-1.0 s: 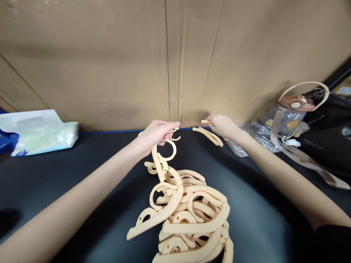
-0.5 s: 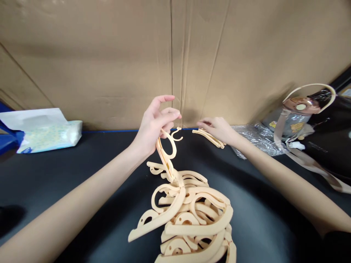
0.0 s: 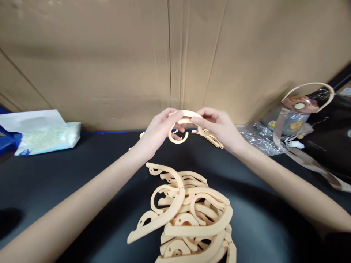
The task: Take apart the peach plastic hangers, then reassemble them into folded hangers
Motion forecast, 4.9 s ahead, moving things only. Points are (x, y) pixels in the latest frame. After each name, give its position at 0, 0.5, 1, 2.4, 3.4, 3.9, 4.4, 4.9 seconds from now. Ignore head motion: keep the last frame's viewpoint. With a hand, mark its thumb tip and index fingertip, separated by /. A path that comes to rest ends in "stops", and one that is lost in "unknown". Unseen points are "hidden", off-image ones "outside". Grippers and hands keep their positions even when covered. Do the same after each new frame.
peach folding hanger body: (188, 117) (207, 136) (216, 131) (205, 146) (203, 137) (207, 139) hidden hidden
peach folding hanger body: (172, 203) (172, 203) (172, 203) (172, 203) (172, 203) (173, 203) (200, 141) (221, 146)
peach hanger end clip: hidden (213, 166) (248, 148) (189, 144) (148, 140) (152, 144) stops
peach hanger end clip: hidden hidden hidden hidden hidden hidden (181, 117) (180, 138)
left hand: (185, 113)/(184, 118) (187, 128)/(187, 138) (181, 124)/(178, 125) (189, 140)/(186, 153) (156, 134)/(149, 136) (164, 130)/(151, 134) (183, 115)/(182, 121) (188, 129)/(193, 130)
right hand: (190, 121)/(192, 125) (200, 126)/(194, 126) (205, 113)/(204, 118) (191, 137)/(188, 145) (197, 134)/(198, 133) (161, 173)/(176, 169) (188, 113)/(194, 119) (201, 123)/(197, 124)

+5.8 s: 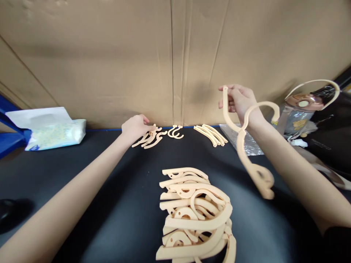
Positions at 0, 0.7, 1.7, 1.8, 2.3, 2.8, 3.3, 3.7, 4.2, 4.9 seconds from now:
peach folding hanger body: (243, 135) (173, 116) (171, 144) (173, 145) (187, 138) (189, 124) (199, 101) (216, 122) (221, 115) (220, 119)
curved peach hanger arm: (227, 111) (197, 106) (204, 131) (211, 128) (213, 130) (215, 131) (219, 134) (219, 134) (219, 134) hidden
peach hanger hook: (262, 107) (175, 135) (178, 146) (180, 148) (197, 131) (184, 120) (181, 120) (189, 131) (187, 132) (184, 135)
peach hanger end clip: hidden hidden hidden hidden hidden hidden hidden (258, 137) (240, 145) (217, 156)
left hand: (159, 127)/(151, 124) (168, 96)/(189, 123) (192, 139)/(191, 142) (194, 137)/(193, 142) (195, 114)/(192, 123) (184, 99)/(191, 108) (187, 104)/(190, 115) (190, 121)/(195, 127) (190, 125)/(191, 130) (183, 136)/(177, 135)
right hand: (224, 89)/(220, 91) (211, 110)/(216, 105) (198, 124)/(197, 129) (201, 118)/(201, 126) (187, 126)/(182, 132) (188, 118)/(190, 125) (204, 104)/(199, 101) (205, 117)/(201, 117) (214, 104)/(210, 113) (224, 92)/(220, 92)

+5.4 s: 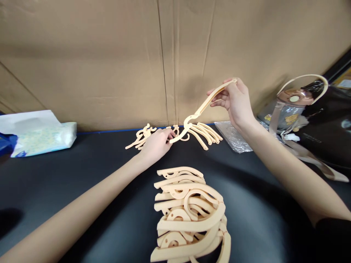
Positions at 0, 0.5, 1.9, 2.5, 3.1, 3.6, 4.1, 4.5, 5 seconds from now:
peach folding hanger body: (207, 102) (191, 108) (202, 123) (202, 133) hidden hidden hidden hidden hidden
peach folding hanger body: (202, 206) (202, 206) (202, 206) (202, 206) (202, 206) (202, 206) (201, 202) (208, 188) (230, 184)
peach hanger end clip: (182, 131) (164, 128) (169, 139) (154, 139) (153, 138) (152, 137) (152, 137) hidden hidden
left hand: (177, 139)/(176, 134) (161, 112)/(178, 128) (173, 128)/(172, 136) (160, 124)/(156, 125) (174, 137)/(174, 134) (177, 146)/(183, 143) (189, 146)/(190, 141) (186, 135)/(189, 136) (171, 133)/(176, 136)
right hand: (222, 83)/(227, 83) (208, 95)/(214, 97) (197, 116)/(196, 126) (191, 126)/(195, 124) (187, 134)/(192, 134) (181, 162)/(182, 166) (182, 191)/(195, 190) (187, 175)/(190, 175) (201, 164)/(203, 166)

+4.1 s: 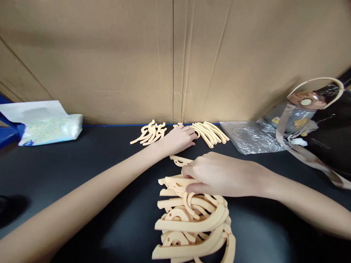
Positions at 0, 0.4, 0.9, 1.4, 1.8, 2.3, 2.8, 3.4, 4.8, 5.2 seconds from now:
peach folding hanger body: (205, 201) (214, 188) (237, 184) (222, 158) (235, 149) (268, 136) (220, 117) (205, 132) (173, 132) (160, 149)
peach hanger end clip: hidden hidden (203, 162) (198, 132) (198, 141) (183, 140) (169, 138) (185, 150) hidden hidden
curved peach hanger arm: hidden hidden hidden hidden hidden hidden (228, 88) (209, 107) (197, 128) (208, 125)
peach hanger hook: hidden hidden (216, 181) (202, 163) (221, 154) (234, 143) (247, 131) (229, 148) (177, 139) (166, 148)
left hand: (194, 144)/(195, 139) (191, 133)/(195, 134) (176, 131)/(181, 133) (199, 129)/(198, 134) (200, 124)/(205, 132) (191, 128)/(190, 134) (171, 108)/(180, 125) (192, 137)/(199, 136) (185, 135)/(183, 136) (184, 125)/(169, 135)
right hand: (187, 189)/(200, 189) (194, 173)/(196, 173) (209, 162)/(210, 165) (200, 131)/(202, 133) (206, 123)/(203, 123) (224, 107)/(226, 116) (237, 75)/(232, 75) (215, 96)/(215, 85) (198, 125)/(192, 125) (203, 119)/(198, 120)

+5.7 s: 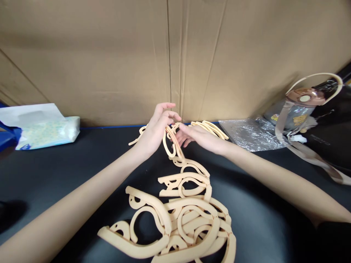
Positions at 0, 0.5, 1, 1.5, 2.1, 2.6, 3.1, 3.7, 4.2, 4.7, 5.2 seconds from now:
peach folding hanger body: (174, 142) (191, 107) (217, 141) (226, 136) (226, 125) (200, 103) (203, 124) (204, 131) (215, 125) (211, 131) hidden
peach hanger hook: (168, 146) (171, 118) (187, 131) (194, 126) (180, 131) hidden hidden hidden (178, 131) stops
peach hanger end clip: hidden hidden (245, 175) (257, 160) (257, 153) (177, 124) (185, 126) (183, 132) (157, 114) (145, 131) (146, 135)
left hand: (172, 122)/(174, 108) (177, 115)/(180, 122) (184, 125)/(183, 131) (192, 119)/(191, 130) (185, 123)/(181, 121) (183, 117)/(187, 126) (187, 123)/(191, 131) (186, 132)/(187, 138) (161, 112)/(156, 116) (152, 131)/(144, 127) (157, 118)/(148, 121)
right hand: (178, 125)/(173, 142) (198, 104)/(195, 105) (193, 118)/(193, 124) (204, 120)/(199, 120) (211, 102)/(206, 105) (217, 100)/(220, 95) (202, 122)/(191, 109) (201, 129)/(193, 126) (207, 115)/(206, 120) (198, 119)/(199, 125) (134, 215)/(157, 195)

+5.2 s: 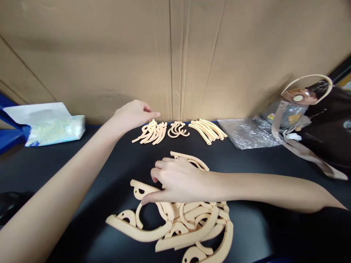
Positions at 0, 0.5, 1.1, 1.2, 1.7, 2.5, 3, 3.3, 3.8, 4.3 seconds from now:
peach folding hanger body: (150, 215) (174, 159) (220, 137) (223, 138) (223, 131) (239, 116) (173, 114) (174, 135) (170, 141) (170, 137)
peach hanger end clip: hidden (169, 129) (179, 114) (182, 118) (176, 134) (142, 132) hidden hidden hidden hidden
curved peach hanger arm: hidden hidden hidden hidden hidden (251, 71) (199, 102) (199, 130) (200, 132) (209, 126)
left hand: (160, 117)/(151, 119) (165, 91)/(175, 121) (182, 115)/(179, 121) (187, 116)/(187, 126) (184, 128)/(178, 132) (153, 123)/(145, 123) (181, 107)/(186, 116) (192, 135)/(185, 135) (189, 134)/(179, 138) (180, 123)/(180, 129)
right hand: (140, 203)/(160, 187) (168, 120)/(174, 129) (200, 110)/(197, 109) (202, 110)/(196, 112) (205, 113)/(202, 117) (266, 51)/(254, 57) (208, 102)/(210, 99) (192, 123)/(190, 126) (198, 126)/(192, 127) (206, 119)/(205, 122)

